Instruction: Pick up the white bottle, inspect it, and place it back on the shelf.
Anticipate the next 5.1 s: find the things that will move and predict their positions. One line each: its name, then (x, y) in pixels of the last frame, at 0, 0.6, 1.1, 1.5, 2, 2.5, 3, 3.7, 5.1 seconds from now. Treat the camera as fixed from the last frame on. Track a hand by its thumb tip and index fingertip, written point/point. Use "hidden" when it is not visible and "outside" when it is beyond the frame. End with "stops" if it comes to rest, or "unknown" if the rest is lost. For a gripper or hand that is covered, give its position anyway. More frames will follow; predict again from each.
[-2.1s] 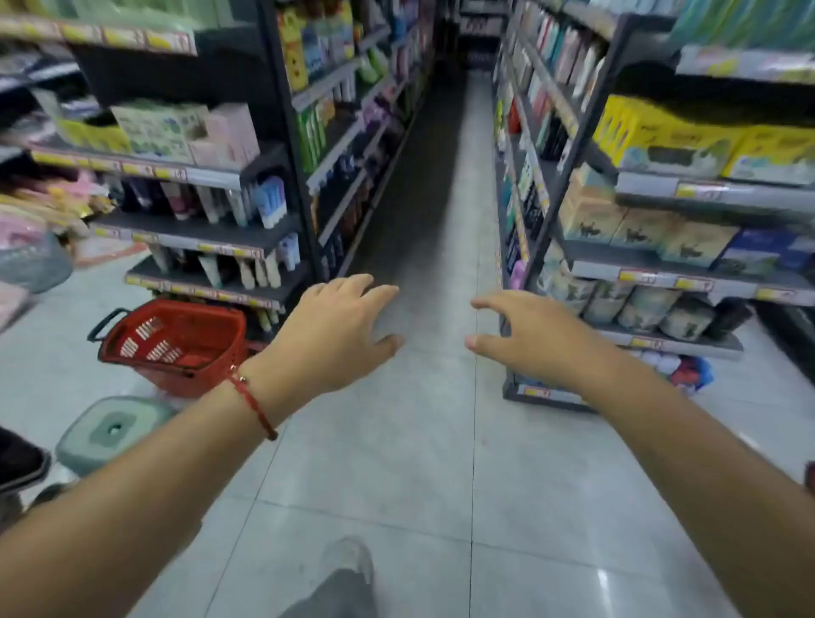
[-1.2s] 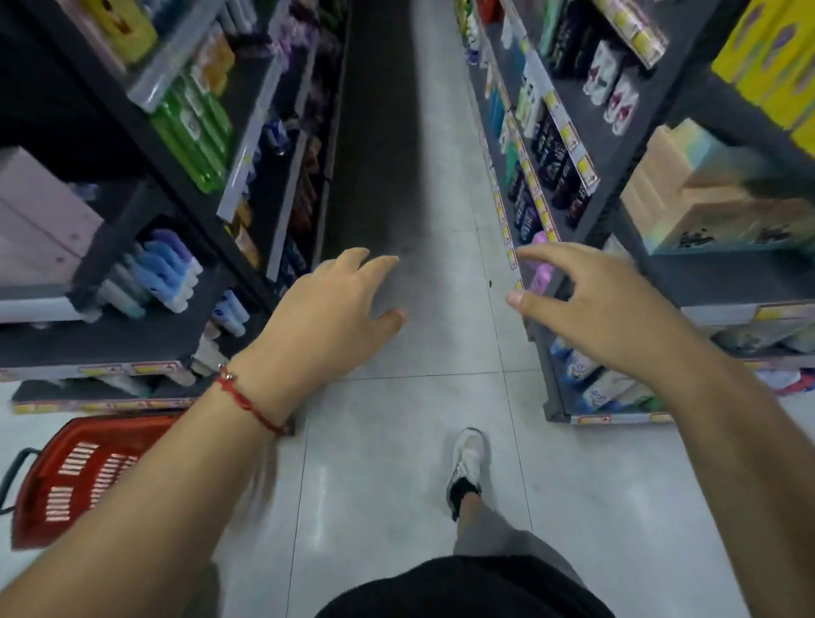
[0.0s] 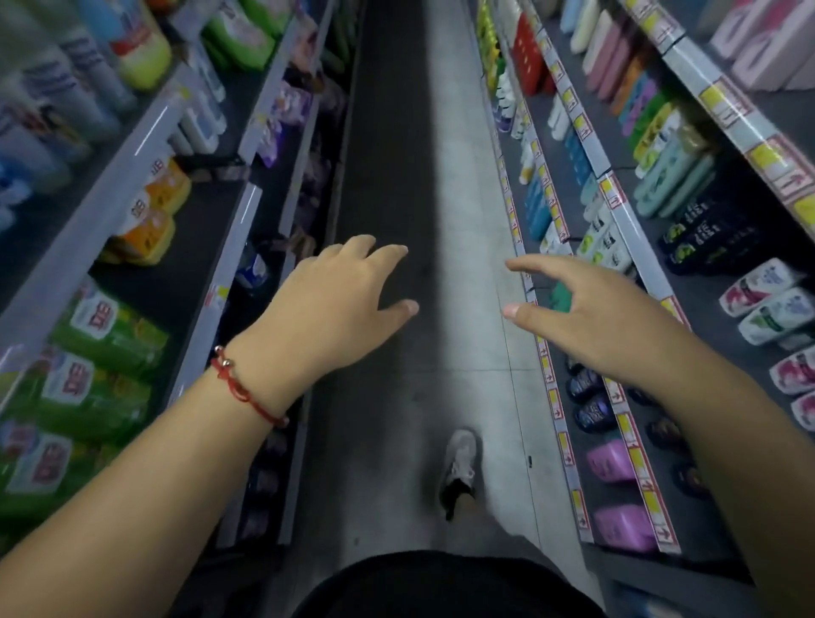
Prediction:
white cleaner bottle with green lettering: hidden hidden hidden hidden hidden outside outside outside (125, 136)
left hand: (417, 301)/(404, 235) (380, 98)/(358, 62) outside outside outside outside outside outside (62, 79)/(67, 146)
right hand: (505, 302)/(501, 254) (431, 57)/(420, 42) outside outside outside outside outside unknown

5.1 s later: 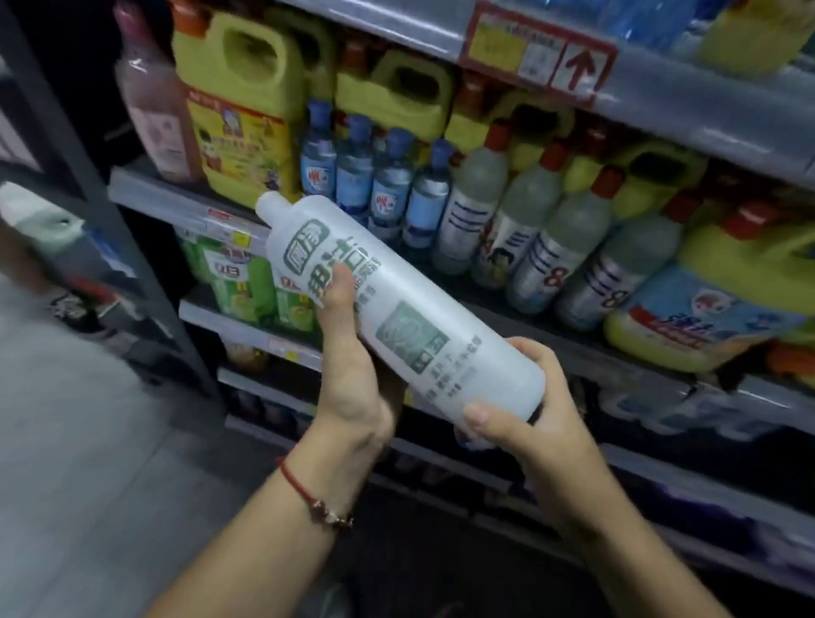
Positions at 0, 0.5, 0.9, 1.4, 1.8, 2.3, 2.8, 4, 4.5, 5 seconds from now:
white cleaner bottle with green lettering: (407, 316) (675, 444) outside outside outside outside outside outside hidden hidden
left hand: (346, 253)/(369, 266) (790, 502)/(733, 333) outside outside outside outside outside outside outside outside
right hand: (463, 423)/(483, 347) (542, 555)/(565, 513) unknown

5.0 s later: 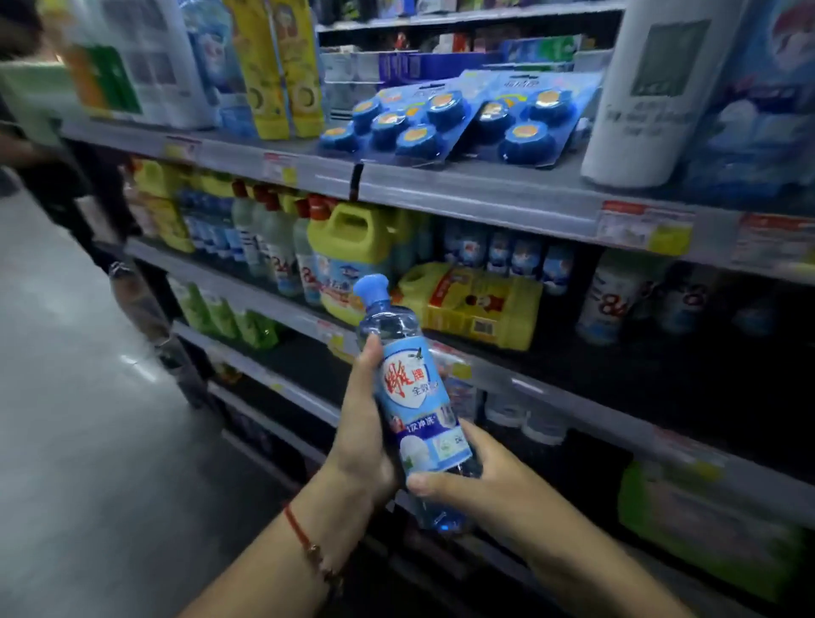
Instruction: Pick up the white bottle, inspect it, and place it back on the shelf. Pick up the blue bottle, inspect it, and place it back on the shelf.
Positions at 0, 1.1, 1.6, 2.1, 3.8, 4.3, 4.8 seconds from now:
white cleaner bottle with gray lettering: hidden outside outside outside outside outside (68, 247)
blue dish soap bottle: (414, 401) (150, 118) (125, 27) (192, 51) (204, 58) stops
left hand: (386, 339)/(425, 360) (134, 101)/(162, 123) (163, 72)/(135, 39) (210, 78)/(191, 21) (111, 49)/(97, 4) unknown
right hand: (413, 490)/(412, 435) (163, 172)/(172, 136) (134, 83)/(149, 42) (152, 111)/(202, 57) (42, 35)/outside (26, 124)/(56, 54) (43, 304)/(111, 268)

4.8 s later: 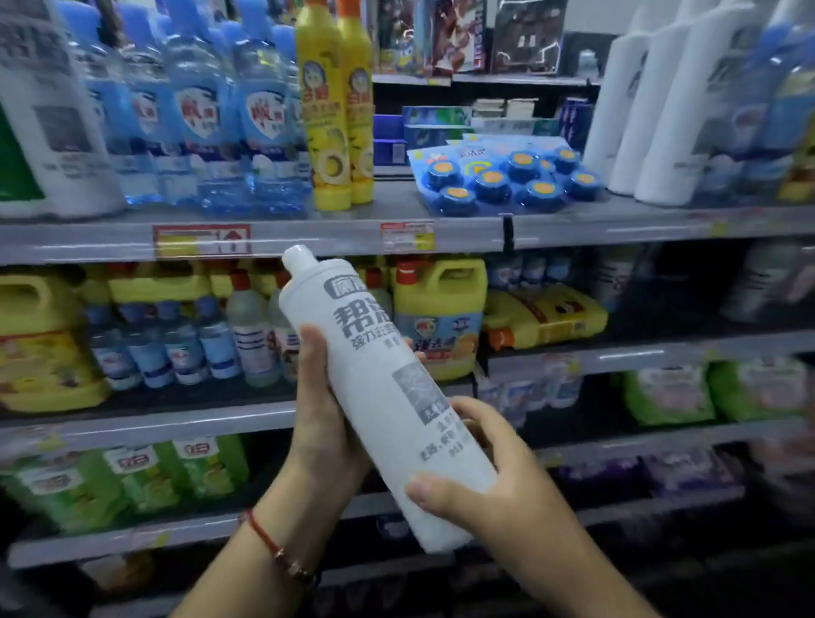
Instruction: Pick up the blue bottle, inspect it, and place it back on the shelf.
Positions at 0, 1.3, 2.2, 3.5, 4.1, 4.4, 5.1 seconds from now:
white cleaner bottle with gray lettering: (386, 398) (788, 487) outside outside outside outside outside
blue dish soap bottle: hidden (749, 158) (749, 158) (749, 158) outside outside outside
left hand: (316, 318)/(394, 333) outside/(789, 478) outside outside outside/(809, 60) outside outside
right hand: (406, 496)/(425, 401) (799, 554)/outside outside (785, 87)/outside outside outside outside

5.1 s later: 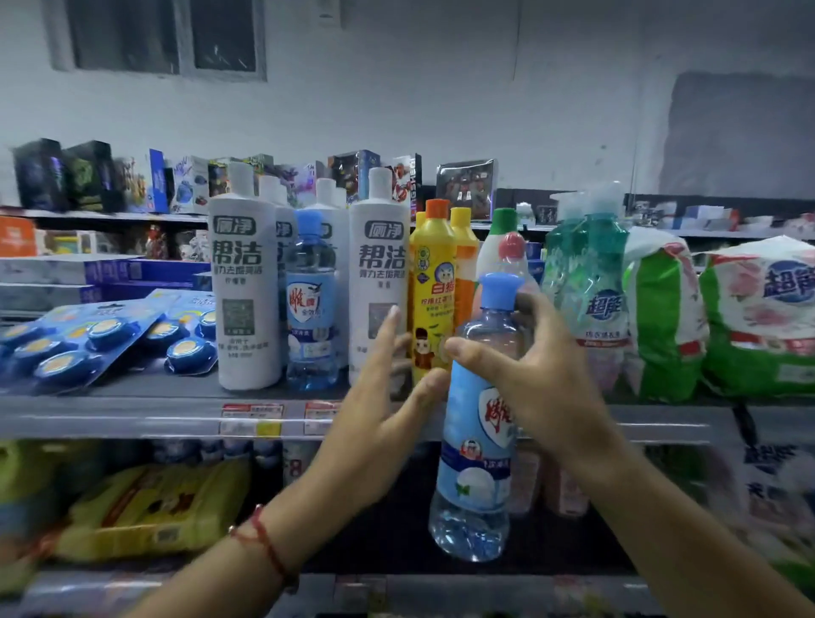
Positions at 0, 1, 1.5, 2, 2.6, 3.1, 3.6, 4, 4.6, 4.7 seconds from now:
blue dish soap bottle: (481, 418) outside outside outside outside outside outside stops
left hand: (446, 366)/(397, 297) outside outside outside outside outside outside outside outside outside
right hand: (446, 345)/(483, 294) outside outside outside outside outside outside outside outside outside

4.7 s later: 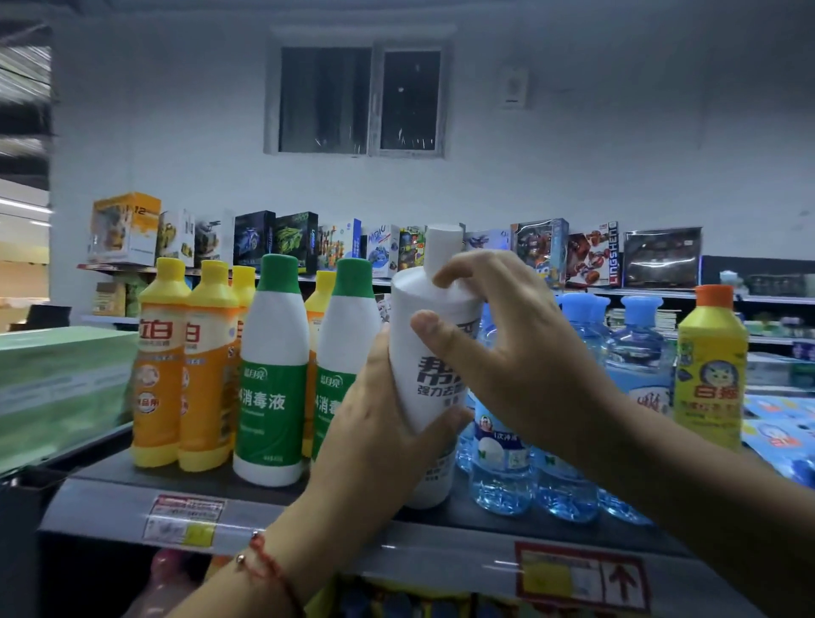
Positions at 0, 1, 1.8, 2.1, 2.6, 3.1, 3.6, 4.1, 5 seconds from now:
white cleaner bottle with gray lettering: (430, 378) outside hidden hidden hidden hidden outside outside outside
left hand: (468, 409)/(400, 322) outside unknown
right hand: (422, 313)/(431, 281) outside unknown

